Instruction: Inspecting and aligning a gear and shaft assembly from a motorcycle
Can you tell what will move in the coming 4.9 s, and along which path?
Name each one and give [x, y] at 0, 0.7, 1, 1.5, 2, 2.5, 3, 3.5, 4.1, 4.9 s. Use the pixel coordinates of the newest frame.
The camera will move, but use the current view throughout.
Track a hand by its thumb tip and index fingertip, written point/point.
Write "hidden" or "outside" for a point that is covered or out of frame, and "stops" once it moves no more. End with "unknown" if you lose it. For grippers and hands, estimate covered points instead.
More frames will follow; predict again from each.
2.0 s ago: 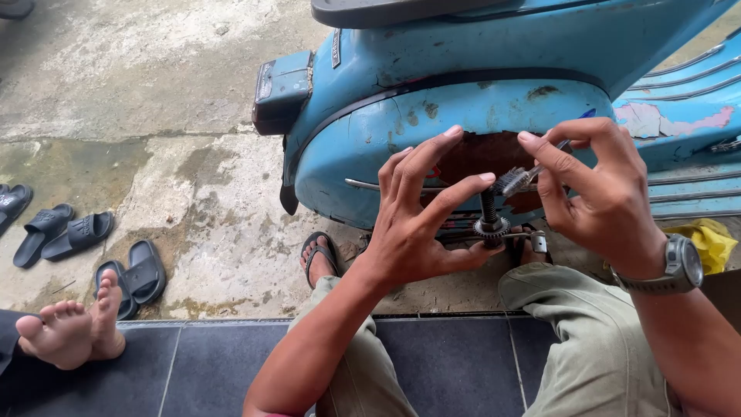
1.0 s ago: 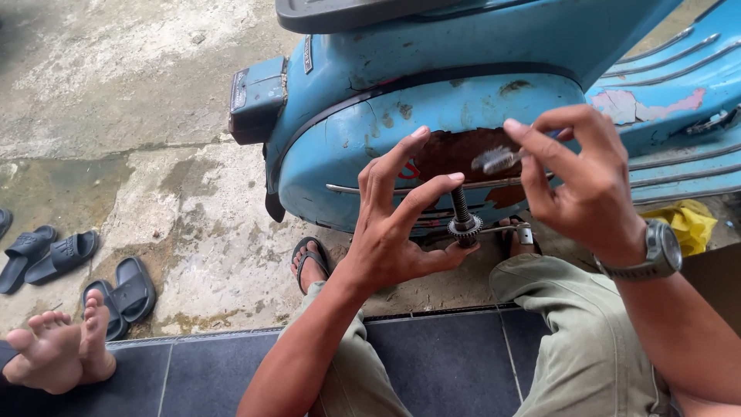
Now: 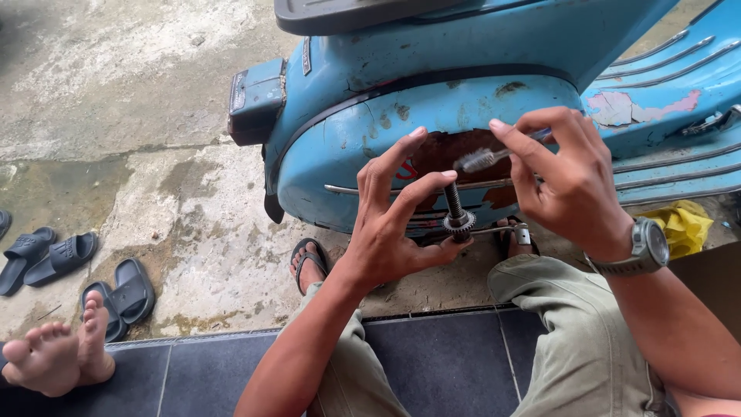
blue-handled toothbrush: [509, 151] [513, 160] [522, 187] [520, 172] [515, 171] [504, 161] [506, 163] [502, 171] [516, 159] [503, 174]
right hand: [517, 144]/[495, 122] [515, 151]/[492, 138] [483, 201]/[460, 190] [466, 198]/[464, 200] [514, 166]/[492, 120] [507, 164]/[482, 139] [512, 161]/[489, 143] [511, 170]/[483, 157] [524, 158]/[501, 147] [507, 174]/[484, 163]

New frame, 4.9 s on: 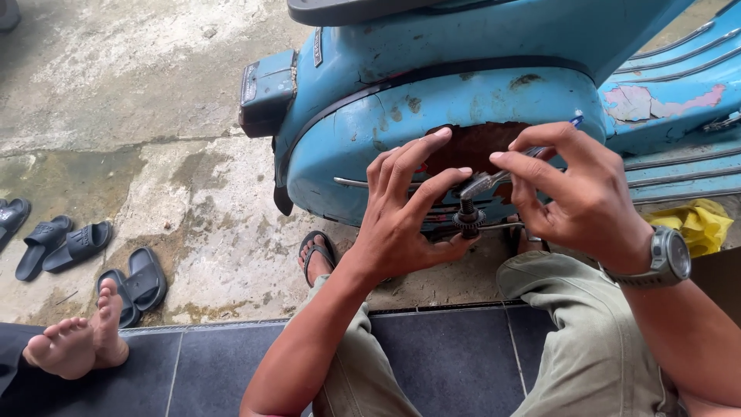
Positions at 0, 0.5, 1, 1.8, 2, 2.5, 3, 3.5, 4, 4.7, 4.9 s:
blue-handled toothbrush: [515, 167] [521, 160] [520, 158] [530, 170] [524, 175] [509, 168] [510, 170] [500, 180] [511, 169] [511, 174] [506, 180]
right hand: [519, 168]/[496, 155] [525, 160]/[503, 147] [523, 156]/[505, 142] [480, 199]/[481, 199] [478, 196]/[479, 196] [517, 159]/[495, 116] [520, 155]/[504, 108] [506, 167]/[489, 123] [520, 153]/[500, 110] [518, 161]/[494, 117] [509, 169]/[489, 125]

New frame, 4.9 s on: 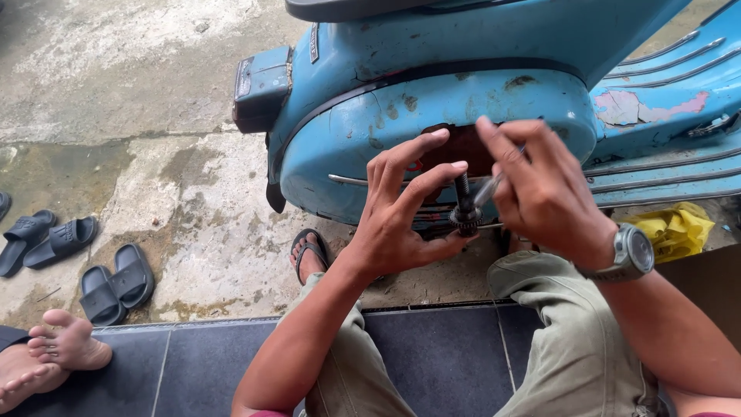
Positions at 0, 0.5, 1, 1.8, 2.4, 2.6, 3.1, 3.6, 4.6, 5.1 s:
dark metal gear shaft: [465, 205] [463, 197] [460, 194] [446, 188] [446, 187] [448, 190] [451, 191] [449, 184] [445, 189] [440, 188]
blue-handled toothbrush: [500, 177] [493, 186] [505, 166] [490, 167] [488, 168] [495, 160] [494, 159] [484, 171] [479, 174] [473, 183]
left hand: [472, 225]/[463, 169] [472, 220]/[459, 163] [463, 212]/[453, 158] [455, 214]/[438, 152] [457, 214]/[441, 151] [459, 217]/[442, 151] [464, 224]/[445, 156] [461, 217]/[443, 146] [456, 222]/[441, 151] [450, 221]/[438, 150]
right hand: [503, 167]/[484, 123] [498, 171]/[481, 124] [520, 159]/[492, 121] [498, 167]/[472, 141] [496, 170]/[469, 148] [504, 159]/[479, 137] [499, 164]/[489, 142] [491, 178]/[488, 163] [483, 178]/[477, 165] [476, 187]/[470, 177]

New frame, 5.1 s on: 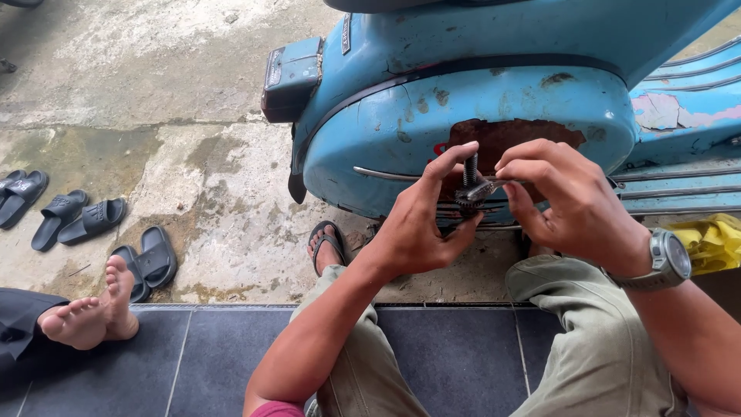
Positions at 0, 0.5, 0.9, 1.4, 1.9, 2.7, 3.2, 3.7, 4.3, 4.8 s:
dark metal gear shaft: [470, 185] [469, 183] [470, 182] [468, 182] [468, 179] [469, 181] [470, 179] [471, 180] [453, 182] [462, 183]
blue-handled toothbrush: [504, 182] [510, 168] [502, 178] [506, 167] [512, 164] [513, 166] [517, 162] [500, 177] [486, 179] [505, 167]
left hand: [477, 219]/[471, 146] [486, 220]/[463, 139] [486, 219]/[467, 139] [483, 219]/[461, 139] [485, 216]/[456, 133] [485, 217]/[466, 137] [482, 214]/[468, 136] [477, 214]/[468, 140] [465, 215]/[447, 139] [476, 217]/[457, 141]
right hand: [507, 185]/[502, 175] [518, 166]/[512, 163] [507, 180]/[499, 174] [515, 167]/[508, 163] [519, 167]/[511, 159] [522, 166]/[512, 161] [529, 160]/[517, 156] [506, 179]/[496, 171] [498, 178]/[486, 174] [514, 165]/[505, 161]

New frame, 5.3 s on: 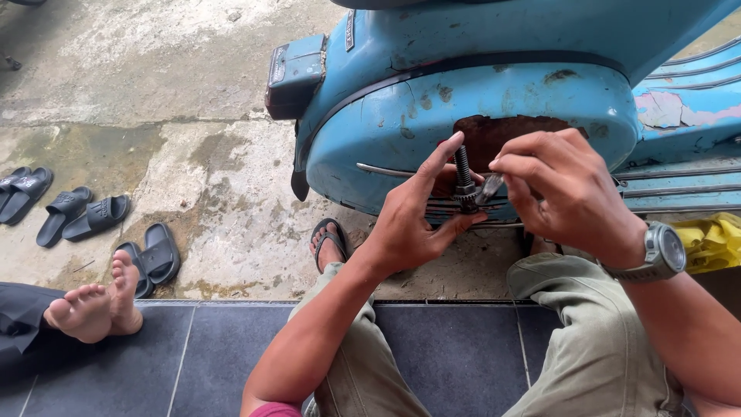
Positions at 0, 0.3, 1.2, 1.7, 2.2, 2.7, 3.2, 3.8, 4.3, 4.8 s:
dark metal gear shaft: [465, 182] [460, 181] [470, 178] [473, 177] [481, 185] [478, 184] [475, 181] [475, 179] [477, 184] [493, 187]
blue-handled toothbrush: [499, 178] [499, 175] [503, 172] [511, 164] [518, 158] [517, 163] [525, 154] [525, 152] [530, 187] [553, 161]
left hand: [481, 218]/[457, 136] [479, 214]/[447, 128] [487, 213]/[464, 139] [487, 212]/[468, 134] [493, 221]/[476, 140] [484, 218]/[476, 141] [482, 215]/[470, 137] [486, 213]/[471, 133] [486, 214]/[479, 144] [490, 223]/[494, 146]
right hand: [506, 172]/[495, 167] [510, 174]/[499, 164] [513, 172]/[497, 156] [522, 169]/[508, 158] [529, 162]/[509, 153] [525, 169]/[507, 157] [528, 161]/[515, 147] [528, 160]/[517, 145] [497, 184]/[487, 166] [504, 175]/[502, 175]

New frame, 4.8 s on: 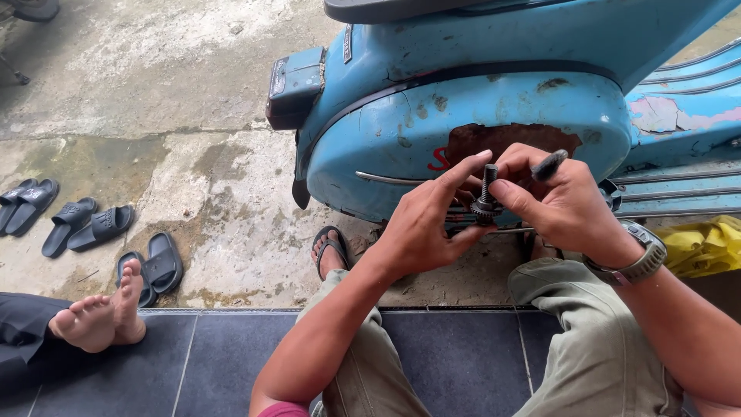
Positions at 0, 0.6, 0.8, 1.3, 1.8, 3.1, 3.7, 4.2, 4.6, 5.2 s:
dark metal gear shaft: [486, 196] [475, 183] [472, 182] [473, 183] [471, 182] [475, 183] [476, 186] [477, 188] stops
blue-handled toothbrush: [544, 169] [532, 171] [532, 170] [518, 169] [516, 164] [517, 160] [511, 166] stops
left hand: [486, 231]/[486, 156] [490, 220]/[466, 136] [488, 217]/[463, 137] [487, 220]/[461, 138] [486, 218]/[460, 137] [486, 218]/[467, 142] [488, 221]/[473, 146] stops
right hand: [497, 184]/[496, 184] [518, 174]/[509, 151] [525, 179]/[528, 153] [519, 173]/[502, 159] [523, 167]/[496, 149] [522, 165]/[497, 146] [513, 175]/[488, 157] [526, 169]/[495, 150] [517, 176]/[509, 164] [515, 173]/[508, 163]

